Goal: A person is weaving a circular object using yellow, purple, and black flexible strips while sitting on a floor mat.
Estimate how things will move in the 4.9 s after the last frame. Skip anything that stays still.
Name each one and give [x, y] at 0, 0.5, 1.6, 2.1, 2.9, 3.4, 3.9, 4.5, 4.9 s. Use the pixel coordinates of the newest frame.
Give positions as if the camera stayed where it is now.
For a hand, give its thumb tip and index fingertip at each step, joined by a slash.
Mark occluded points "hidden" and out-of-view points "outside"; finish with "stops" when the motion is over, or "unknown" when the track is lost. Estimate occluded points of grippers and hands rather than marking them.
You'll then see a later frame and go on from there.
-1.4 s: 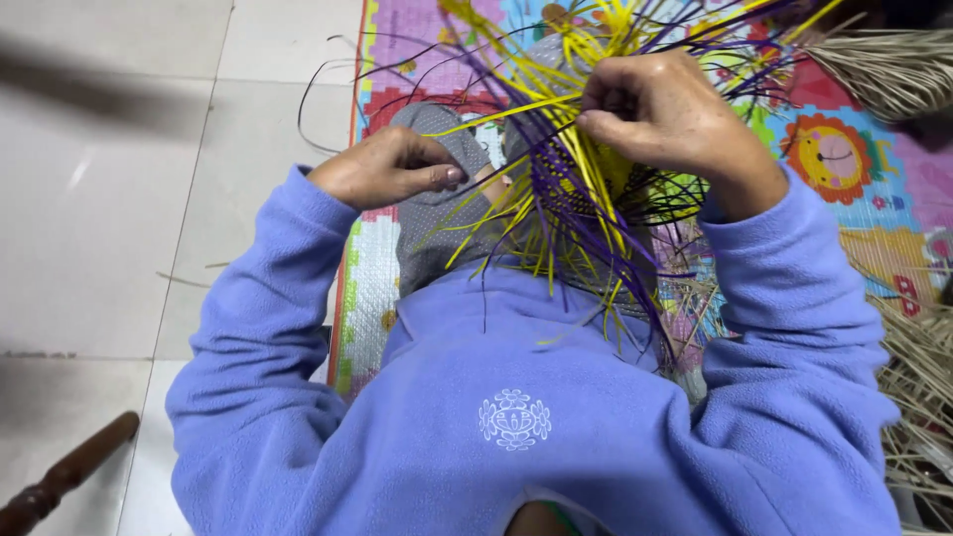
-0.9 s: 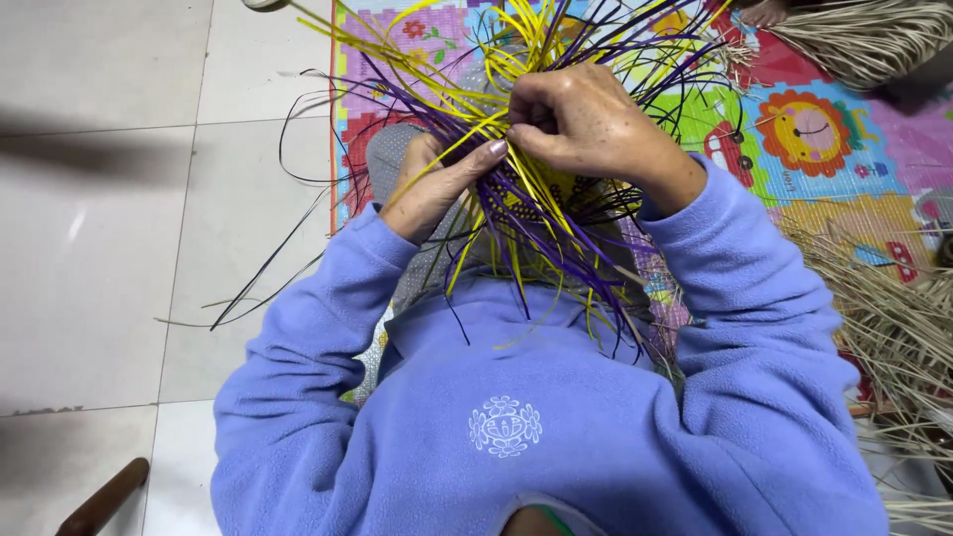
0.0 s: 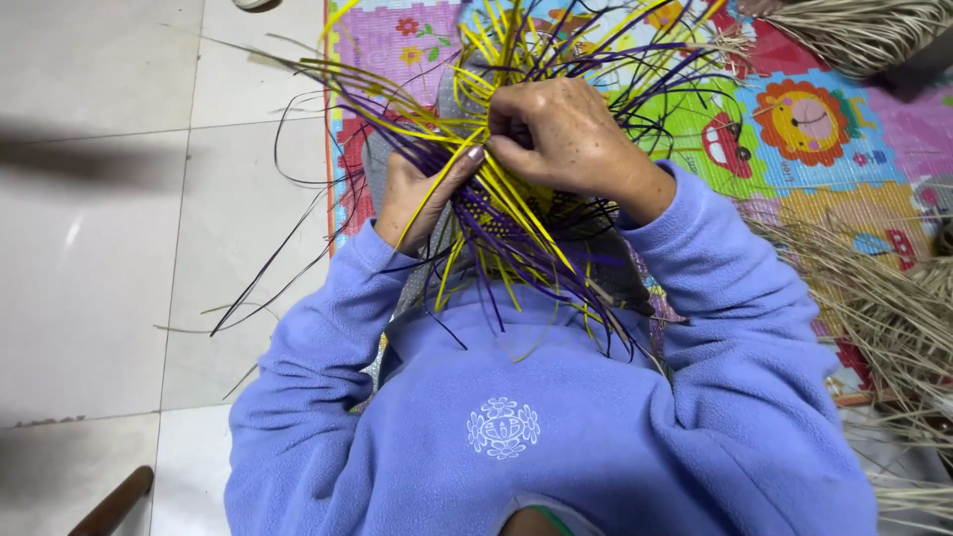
left hand: [475, 159]/[476, 146] [483, 159]/[476, 128] [452, 177]/[433, 152] [451, 167]/[439, 145] [478, 173]/[469, 165] [478, 174]/[468, 164] [469, 167]/[461, 161] [478, 172]/[478, 178] [488, 170]/[487, 189]
right hand: [505, 141]/[508, 135] [494, 165]/[474, 162] [450, 146]/[447, 144] [465, 214]/[483, 232] [452, 203]/[449, 198] [480, 192]/[481, 181] [517, 211]/[514, 199] [528, 209]/[524, 199] [510, 223]/[513, 203]

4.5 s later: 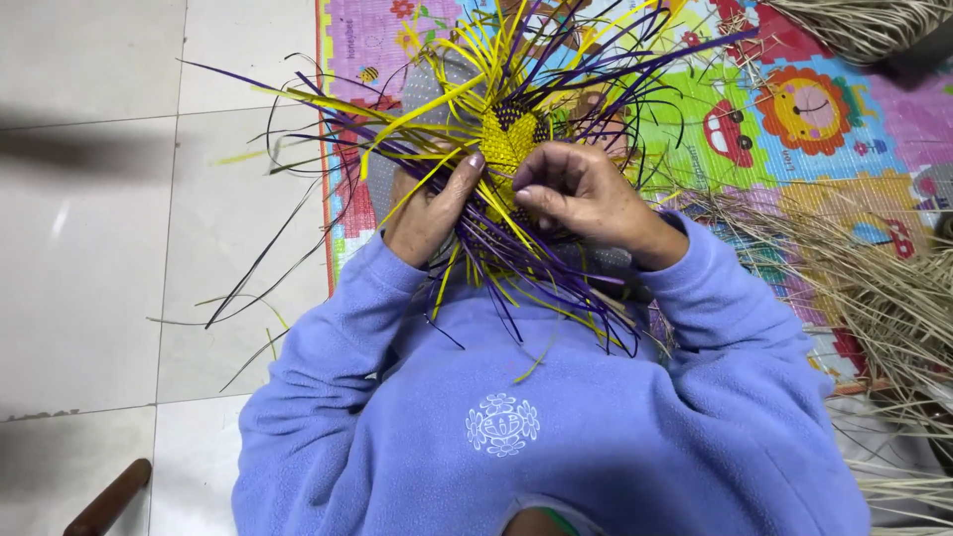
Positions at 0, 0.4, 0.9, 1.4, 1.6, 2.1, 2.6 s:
left hand: [474, 160]/[474, 167] [483, 159]/[482, 178] [475, 161]/[457, 149] [477, 154]/[452, 140] [476, 153]/[450, 138] [470, 158]/[459, 146] [471, 157]/[458, 140]
right hand: [524, 199]/[520, 189] [506, 213]/[509, 193] [577, 166]/[567, 158] [666, 166]/[665, 162] [678, 171]/[677, 166] [682, 177]/[686, 183] [732, 157]/[735, 154]

